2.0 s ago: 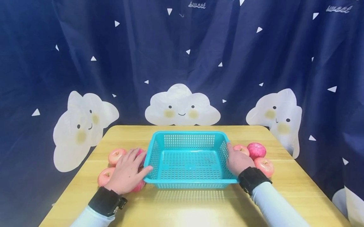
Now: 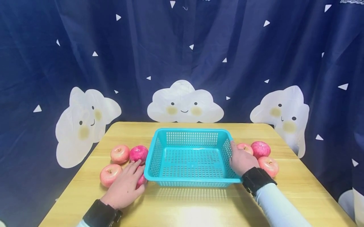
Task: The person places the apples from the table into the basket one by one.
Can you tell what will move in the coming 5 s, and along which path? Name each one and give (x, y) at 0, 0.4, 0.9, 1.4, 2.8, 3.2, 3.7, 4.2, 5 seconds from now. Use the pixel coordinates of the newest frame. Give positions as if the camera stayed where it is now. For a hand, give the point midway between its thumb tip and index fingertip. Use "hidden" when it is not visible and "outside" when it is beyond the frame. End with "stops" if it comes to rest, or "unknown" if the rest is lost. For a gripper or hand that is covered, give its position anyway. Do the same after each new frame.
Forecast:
dark pink apple: (139, 180) (139, 180) (138, 179) (135, 169) (161, 141) (182, 137) (201, 137) (213, 138) (219, 144)
left hand: (145, 175) (145, 176) (145, 175) (140, 166) (165, 139) (186, 138) (205, 137) (217, 138) (222, 144)

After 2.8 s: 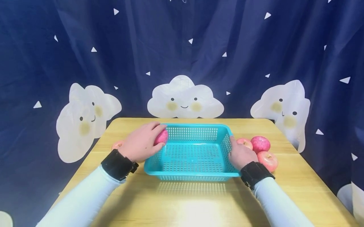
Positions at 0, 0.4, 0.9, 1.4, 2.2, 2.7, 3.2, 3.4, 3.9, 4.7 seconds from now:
dark pink apple: (160, 137) (181, 133) (201, 133) (212, 133) (219, 139) (219, 143) (219, 143) (219, 143) (216, 142) (214, 142)
left hand: (164, 135) (185, 134) (205, 133) (216, 134) (222, 140) (222, 143) (222, 142) (221, 142) (217, 141) (206, 140)

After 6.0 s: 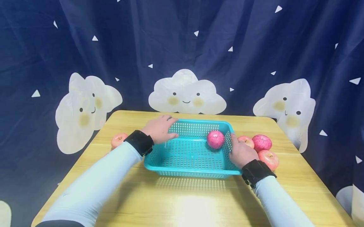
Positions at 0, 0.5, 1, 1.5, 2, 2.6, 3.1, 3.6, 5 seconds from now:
dark pink apple: (140, 144) (140, 144) (140, 144) (141, 144) (143, 142) (143, 138) (144, 132) (147, 126) (181, 128)
left hand: (177, 128) (159, 128) (146, 132) (146, 139) (147, 142) (146, 138) (146, 132) (149, 125) (184, 128)

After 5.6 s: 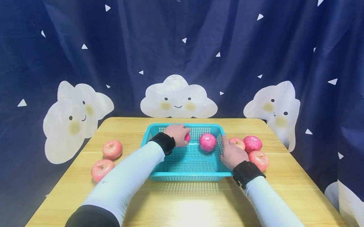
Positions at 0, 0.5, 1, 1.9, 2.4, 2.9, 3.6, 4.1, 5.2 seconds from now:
left hand: (187, 137) (191, 143) (192, 143) (188, 140) (180, 134) (167, 128) (141, 130) (126, 134) (117, 147)

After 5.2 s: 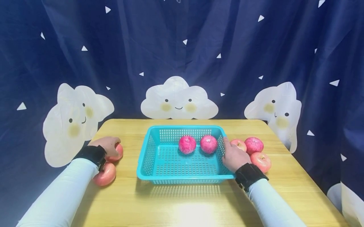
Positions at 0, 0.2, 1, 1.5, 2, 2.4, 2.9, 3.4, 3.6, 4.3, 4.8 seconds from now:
pale red apple: (115, 152) (115, 152) (124, 142) (138, 131) (150, 130) (159, 133) (162, 136) (163, 140) (163, 142) (164, 146) (163, 147)
left hand: (117, 150) (116, 150) (126, 139) (140, 132) (153, 129) (161, 133) (164, 136) (164, 140) (164, 141) (167, 145) (167, 141)

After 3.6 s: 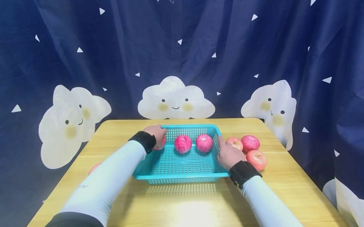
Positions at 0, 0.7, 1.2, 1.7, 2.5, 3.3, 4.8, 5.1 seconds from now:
pale red apple: (96, 169) (96, 169) (96, 169) (96, 169) (96, 169) (100, 181) (122, 146) (137, 142)
left hand: (161, 141) (164, 144) (164, 141) (158, 138) (137, 148) (114, 168) (127, 144) (140, 141)

